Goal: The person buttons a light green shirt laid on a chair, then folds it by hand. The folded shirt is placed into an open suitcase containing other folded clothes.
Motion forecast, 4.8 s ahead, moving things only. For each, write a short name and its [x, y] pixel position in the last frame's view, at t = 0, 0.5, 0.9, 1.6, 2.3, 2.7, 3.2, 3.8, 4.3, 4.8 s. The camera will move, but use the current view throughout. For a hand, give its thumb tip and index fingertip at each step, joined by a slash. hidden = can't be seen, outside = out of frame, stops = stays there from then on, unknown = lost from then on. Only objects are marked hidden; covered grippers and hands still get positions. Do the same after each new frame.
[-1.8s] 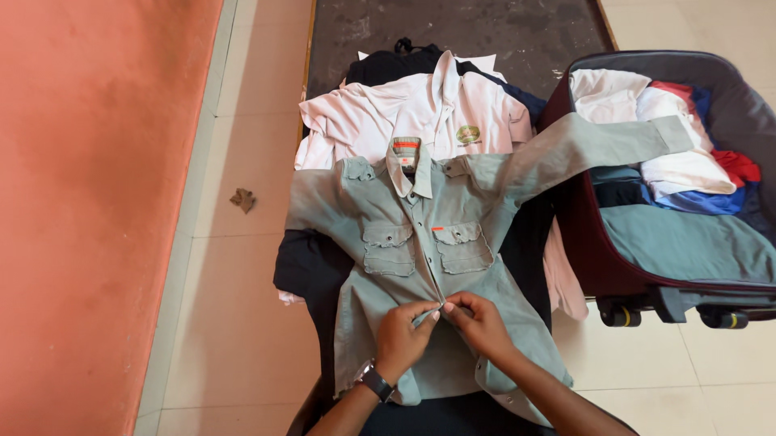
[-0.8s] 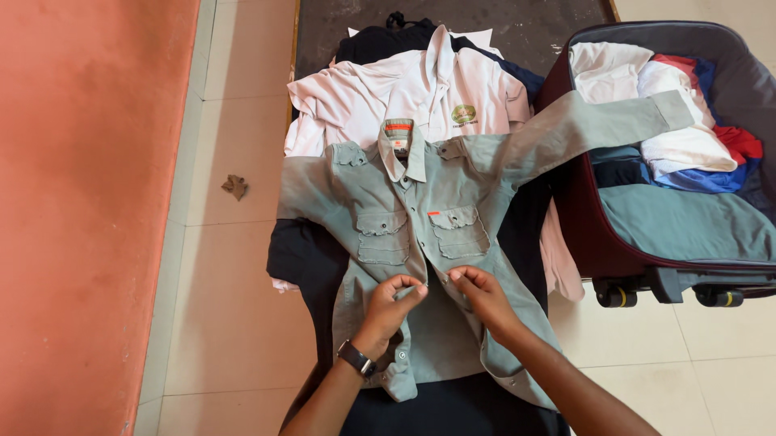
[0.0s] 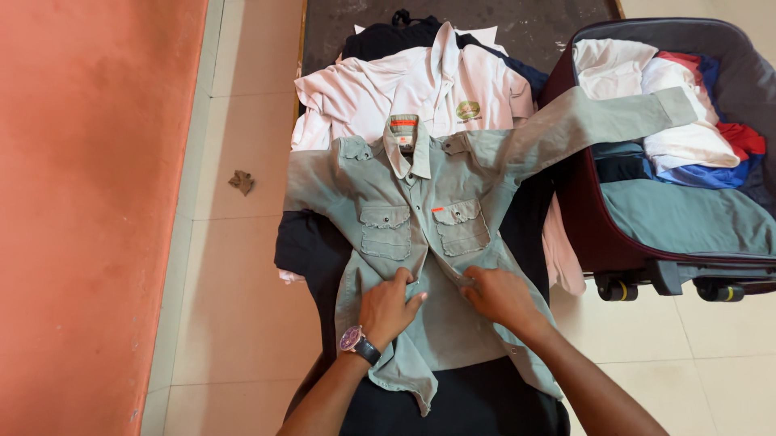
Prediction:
left hand: [423, 297]/[407, 281] [399, 331]/[389, 302] [384, 333]/[377, 296] [407, 372]/[396, 347] [421, 280]/[423, 258] [430, 282]/[428, 259] [440, 272]/[426, 250] [422, 266]/[420, 256] [442, 273]/[442, 268] [441, 273]/[440, 261]
right hand: [464, 290]/[468, 275] [488, 324]/[489, 300] [546, 319]/[537, 300] [535, 402]/[523, 381] [435, 290]/[427, 259] [428, 285]/[431, 258] [440, 273]/[437, 267] [447, 277]/[447, 276] [446, 271]/[453, 268] [447, 268]/[452, 273]

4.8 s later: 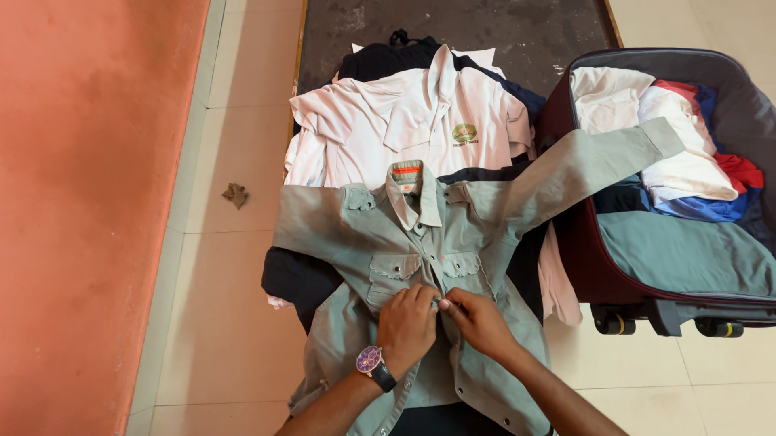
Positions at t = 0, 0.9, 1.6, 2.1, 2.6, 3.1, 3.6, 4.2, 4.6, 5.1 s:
right hand: [442, 304]/[448, 309] [442, 307]/[447, 310] [442, 305]/[446, 310] [442, 305]/[447, 310] [447, 301]/[450, 311] [463, 297]/[467, 303] [468, 299]/[475, 300] [440, 313]/[445, 295] [450, 311]/[442, 301] [442, 312]/[441, 294]

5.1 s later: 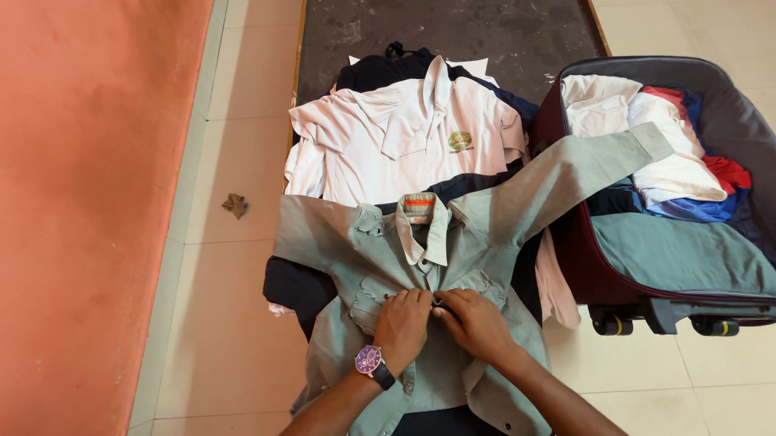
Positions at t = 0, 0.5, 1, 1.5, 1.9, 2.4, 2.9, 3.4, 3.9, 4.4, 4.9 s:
left hand: [430, 308]/[428, 305] [440, 316]/[429, 305] [443, 312]/[432, 307] [445, 306]/[430, 307] [437, 306]/[422, 309] [403, 291]/[394, 293] [402, 286]/[406, 281] [413, 293]/[410, 285] [426, 294]/[415, 289] [426, 298]/[420, 291] [420, 295]/[413, 290]
right hand: [440, 312]/[439, 295] [442, 304]/[442, 299] [443, 304]/[443, 300] [443, 303]/[439, 304] [452, 295]/[445, 303] [466, 279]/[457, 285] [474, 286]/[464, 290] [446, 291]/[466, 296] [438, 315]/[438, 291] [445, 303]/[444, 298] [446, 295]/[446, 291]

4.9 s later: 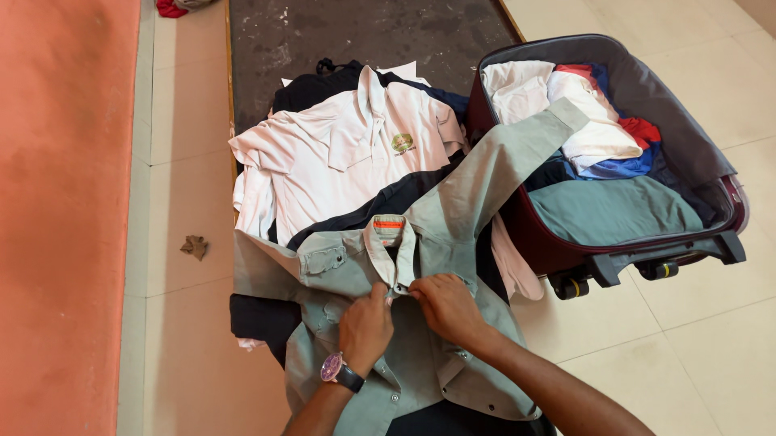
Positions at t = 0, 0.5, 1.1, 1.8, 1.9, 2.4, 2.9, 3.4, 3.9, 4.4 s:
light green button-up shirt: [407, 320] [407, 323] [406, 326] [407, 323] [405, 323] [404, 321] [403, 308] [404, 313] [402, 318] [398, 301]
left hand: [391, 302]/[383, 298] [400, 304]/[390, 304] [413, 308]/[390, 307] [399, 299]/[391, 301] [399, 298]/[390, 300] [382, 288]/[374, 300] [319, 262]/[325, 263] [311, 264]/[314, 260] [330, 266]/[323, 263] [300, 258]/[304, 274]
right hand: [414, 296]/[414, 292] [409, 302]/[416, 296] [414, 303]/[409, 292] [413, 287]/[411, 284] [412, 288]/[409, 284] [431, 268]/[424, 272] [490, 227]/[479, 229] [479, 231]/[470, 234] [450, 289]/[439, 257] [480, 236]/[473, 225]

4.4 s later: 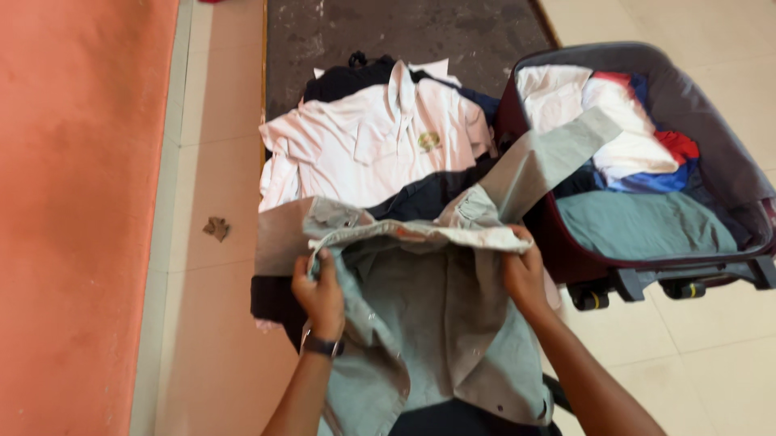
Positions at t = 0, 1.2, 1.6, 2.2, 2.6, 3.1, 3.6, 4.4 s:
light green button-up shirt: [418, 305] [390, 235] [389, 237] [390, 234] [383, 234] stops
left hand: [324, 254]/[326, 270] [398, 361]/[393, 309] [412, 359]/[399, 316] [386, 303]/[395, 297] [358, 287]/[383, 279] [402, 305]/[401, 298] [398, 300]/[398, 297] [407, 307]/[390, 285]
right hand: [507, 245]/[500, 234] [584, 178]/[580, 141] [594, 126]/[599, 134] [444, 306]/[453, 265] [452, 297]/[450, 262] [438, 302]/[450, 271] [427, 312]/[423, 306] [427, 316]/[425, 299]

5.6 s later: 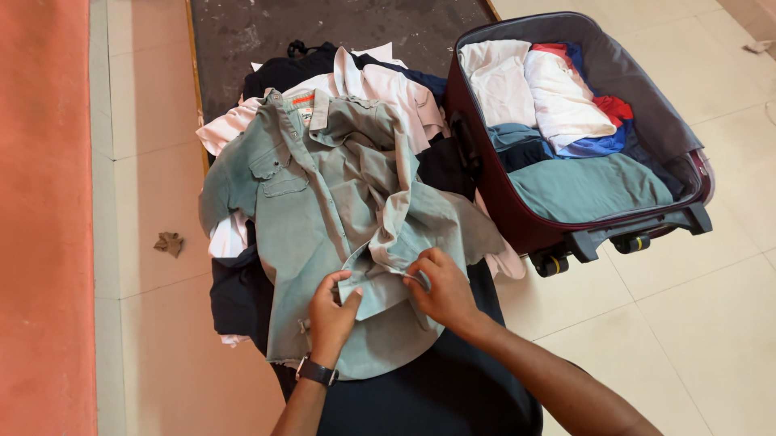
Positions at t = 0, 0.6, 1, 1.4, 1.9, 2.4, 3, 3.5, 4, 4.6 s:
light green button-up shirt: [344, 225] [356, 221] [350, 222] [356, 227] [352, 225] [362, 218] [364, 219] [347, 218] [364, 225] [359, 224]
left hand: [360, 291]/[352, 276] [392, 299]/[387, 277] [417, 318]/[419, 287] [356, 295]/[345, 274] [336, 300]/[335, 279] [212, 222]/[210, 230] [193, 223]/[208, 223] [131, 198]/[95, 201] [356, 315]/[347, 289] [369, 285]/[353, 286]
right hand: [408, 279]/[414, 272] [432, 281]/[436, 271] [522, 299]/[527, 296] [490, 360]/[492, 350] [343, 294]/[342, 260] [347, 288]/[350, 269] [343, 285]/[347, 268] [340, 289]/[344, 272] [342, 289]/[342, 273] [390, 342]/[383, 321]

